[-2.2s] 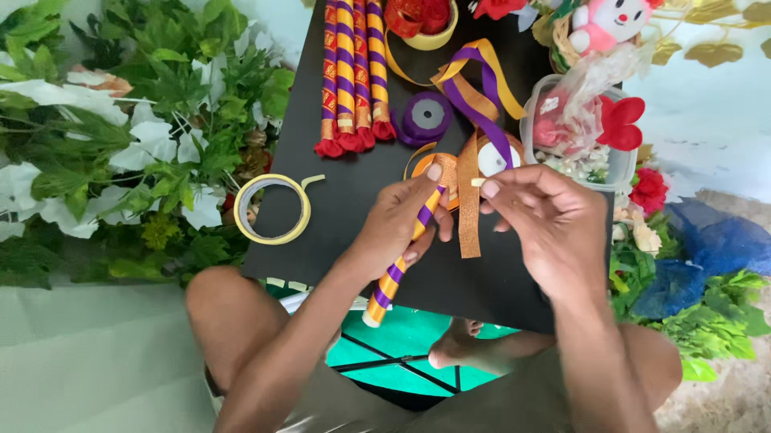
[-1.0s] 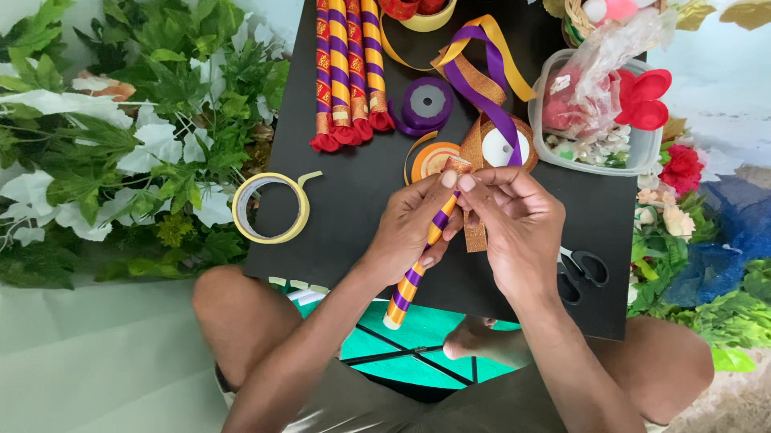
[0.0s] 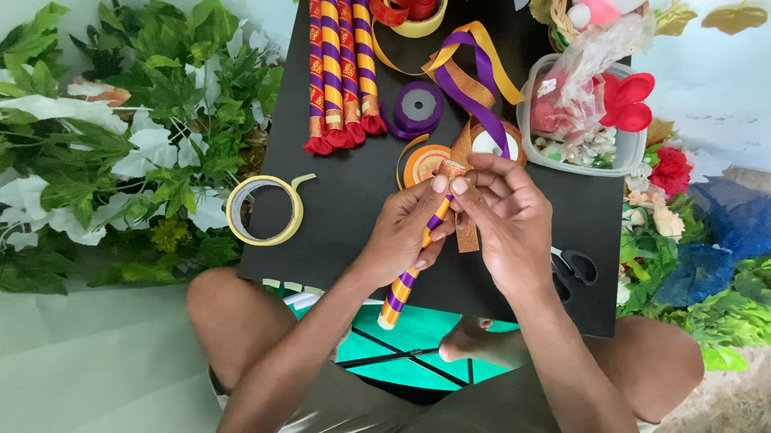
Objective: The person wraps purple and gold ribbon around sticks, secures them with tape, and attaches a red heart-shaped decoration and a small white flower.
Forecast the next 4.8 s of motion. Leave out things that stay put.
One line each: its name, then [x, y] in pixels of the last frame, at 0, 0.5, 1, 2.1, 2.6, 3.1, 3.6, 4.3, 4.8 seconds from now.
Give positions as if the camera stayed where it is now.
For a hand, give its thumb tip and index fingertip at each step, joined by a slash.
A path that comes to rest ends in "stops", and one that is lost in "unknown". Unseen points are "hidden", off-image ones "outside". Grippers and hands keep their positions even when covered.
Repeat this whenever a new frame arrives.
purple and gold striped stick: [419, 244] [421, 248] [419, 253] [419, 260] stops
left hand: [441, 179]/[459, 210] [439, 178]/[461, 216] [443, 179]/[453, 226] [444, 175]/[456, 219] [442, 178]/[455, 225] [439, 176]/[454, 224] stops
right hand: [455, 184]/[466, 161] [455, 189]/[448, 188] [455, 190]/[449, 190] [461, 185]/[451, 194] [457, 191]/[450, 197] [466, 184]/[449, 199] [462, 192]/[451, 193] [460, 189]/[452, 204] [460, 188]/[453, 200]

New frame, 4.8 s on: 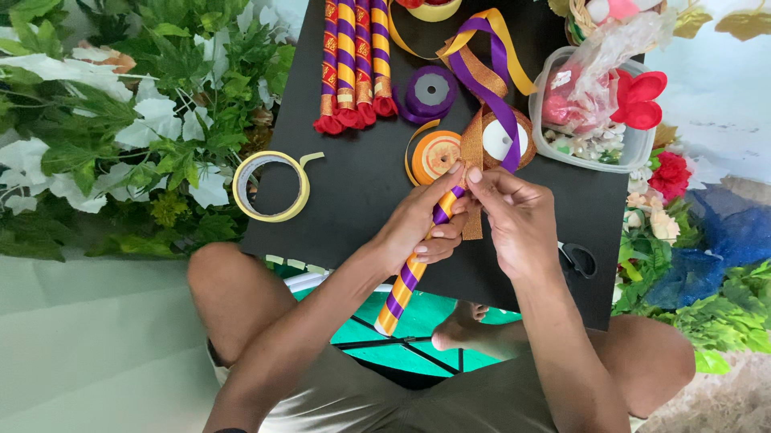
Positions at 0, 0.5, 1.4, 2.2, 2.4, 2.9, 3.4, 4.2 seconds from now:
purple and gold striped stick: [425, 248] [421, 248] [316, 150] [408, 140] [433, 225] [391, 221] [368, 203] [374, 207]
left hand: [456, 163]/[458, 205] [448, 157]/[454, 203] [222, 103]/[279, 103] [307, 91]/[402, 131] [391, 147]/[458, 198] [421, 136]/[436, 173] [383, 110]/[411, 141] [393, 117]/[423, 150]
right hand: [467, 174]/[459, 186] [463, 168]/[457, 189] [383, 235]/[384, 212] [532, 105]/[510, 126] [516, 144]/[502, 161] [467, 112]/[475, 139] [489, 80]/[493, 84] [507, 57]/[497, 66]

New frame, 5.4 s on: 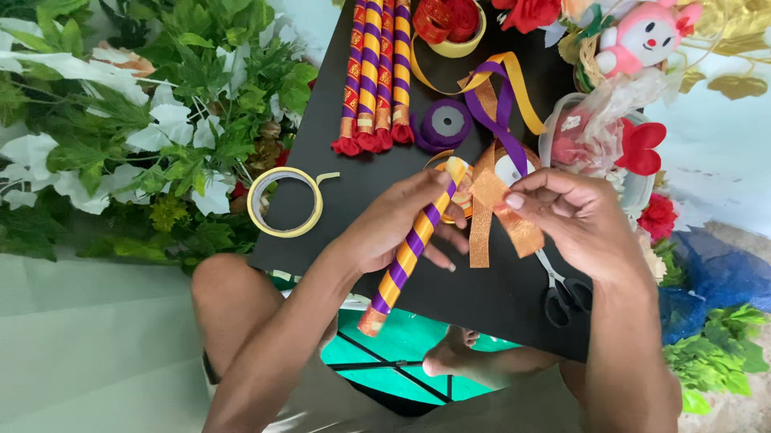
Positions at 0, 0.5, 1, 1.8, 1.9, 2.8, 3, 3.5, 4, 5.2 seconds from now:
purple and gold striped stick: [414, 245] [410, 240] [407, 240] [408, 249] [406, 249] [407, 258] [402, 250] [399, 243] [396, 244] [381, 243]
short copper glitter ribbon piece: [507, 214] [483, 205] [477, 211] [479, 213] [477, 211] [483, 232] [482, 229] [482, 223] [479, 222] [464, 224]
left hand: [450, 174]/[470, 190] [454, 178]/[470, 197] [461, 182]/[447, 217] [465, 193]/[461, 233] [460, 195]/[458, 232] [475, 224]/[457, 259] [475, 230]/[463, 244] [473, 226]/[452, 246] [474, 226]/[450, 243] [461, 227]/[430, 243]
right hand: [509, 206]/[508, 200] [497, 217]/[500, 216] [489, 219]/[488, 220] [492, 218]/[487, 219] [490, 220]/[486, 214] [485, 237]/[476, 209] [492, 234]/[481, 206] [484, 231]/[480, 201] [481, 231]/[474, 201] [464, 229]/[466, 195]

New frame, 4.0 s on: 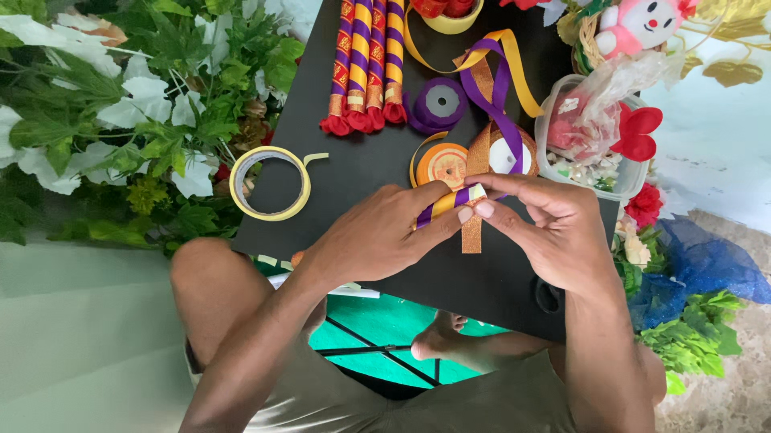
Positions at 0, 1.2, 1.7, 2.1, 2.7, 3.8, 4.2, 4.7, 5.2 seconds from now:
purple and gold striped stick: [390, 227] [374, 226] [308, 189] [290, 191] [301, 196] [350, 241] [358, 239] stops
short copper glitter ribbon piece: [478, 204] [464, 207] [383, 151] [360, 152] [377, 158] [448, 236] [452, 238] [455, 243] [457, 243]
small piece of masking tape: hidden hidden [360, 286] [360, 286] [359, 287] [463, 238] [456, 234] stops
left hand: [473, 209]/[446, 227] [459, 210]/[425, 227] [376, 158]/[333, 175] [349, 157]/[319, 178] [368, 163]/[335, 185] [441, 236]/[399, 249] [450, 239]/[409, 253] stops
right hand: [478, 215]/[472, 184] [461, 213]/[464, 177] [373, 315]/[375, 316] [361, 293]/[359, 292] [367, 300]/[358, 299] [471, 244]/[475, 244] [465, 242]/[463, 235] stops

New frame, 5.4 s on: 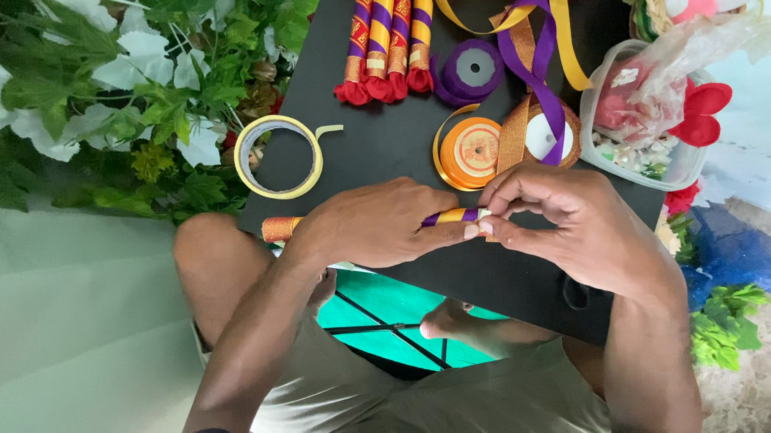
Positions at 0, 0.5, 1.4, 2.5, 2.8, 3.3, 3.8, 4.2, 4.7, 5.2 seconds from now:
purple and gold striped stick: [376, 224] [372, 224] [380, 225] [380, 217] [380, 219] [386, 222] [391, 215] [408, 222] [434, 214] [447, 224]
short copper glitter ribbon piece: [484, 231] [480, 225] [491, 224] [489, 203] [489, 201] [494, 206] [498, 197] [510, 200] [515, 176] [521, 179]
small piece of masking tape: [484, 220] [481, 215] [489, 217] [489, 196] [489, 196] [495, 199] hidden hidden hidden hidden
left hand: [480, 227]/[433, 239] [474, 223]/[436, 239] [479, 224]/[452, 236] [475, 207]/[438, 216] [476, 212]/[441, 211] [483, 214]/[453, 196] [482, 207]/[452, 198] [497, 201]/[468, 218] [498, 163]/[479, 203] [504, 144]/[491, 206]
right hand: [485, 231]/[493, 224] [486, 229]/[486, 213] [494, 238]/[481, 202] [492, 197]/[482, 176] [493, 192]/[482, 164] [495, 187]/[485, 191] [492, 194]/[483, 188] [514, 195]/[499, 193] [511, 181]/[511, 199] [517, 178]/[514, 201]

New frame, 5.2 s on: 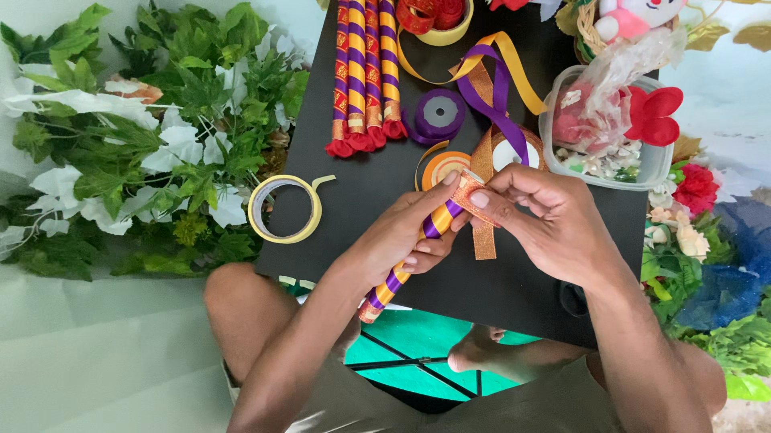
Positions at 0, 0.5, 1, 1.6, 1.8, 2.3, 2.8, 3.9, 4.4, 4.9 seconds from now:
purple and gold striped stick: [418, 245] [424, 249] [427, 254] [428, 258] [429, 259] [432, 256] [427, 249] [429, 258] stops
left hand: [454, 171]/[457, 225] [451, 172]/[456, 228] [454, 176]/[458, 233] [455, 178]/[457, 237] [455, 175]/[459, 240] [462, 178]/[464, 242] [452, 169]/[453, 231] [451, 172]/[448, 238] [453, 173]/[448, 240] [459, 172]/[460, 247]
right hand: [469, 198]/[472, 218] [464, 202]/[470, 218] [469, 201]/[474, 215] [477, 201]/[473, 188] [477, 203]/[469, 196] [480, 202]/[472, 198] [479, 198]/[481, 206] [477, 198]/[481, 210] [479, 200]/[482, 206] [483, 205]/[471, 186]

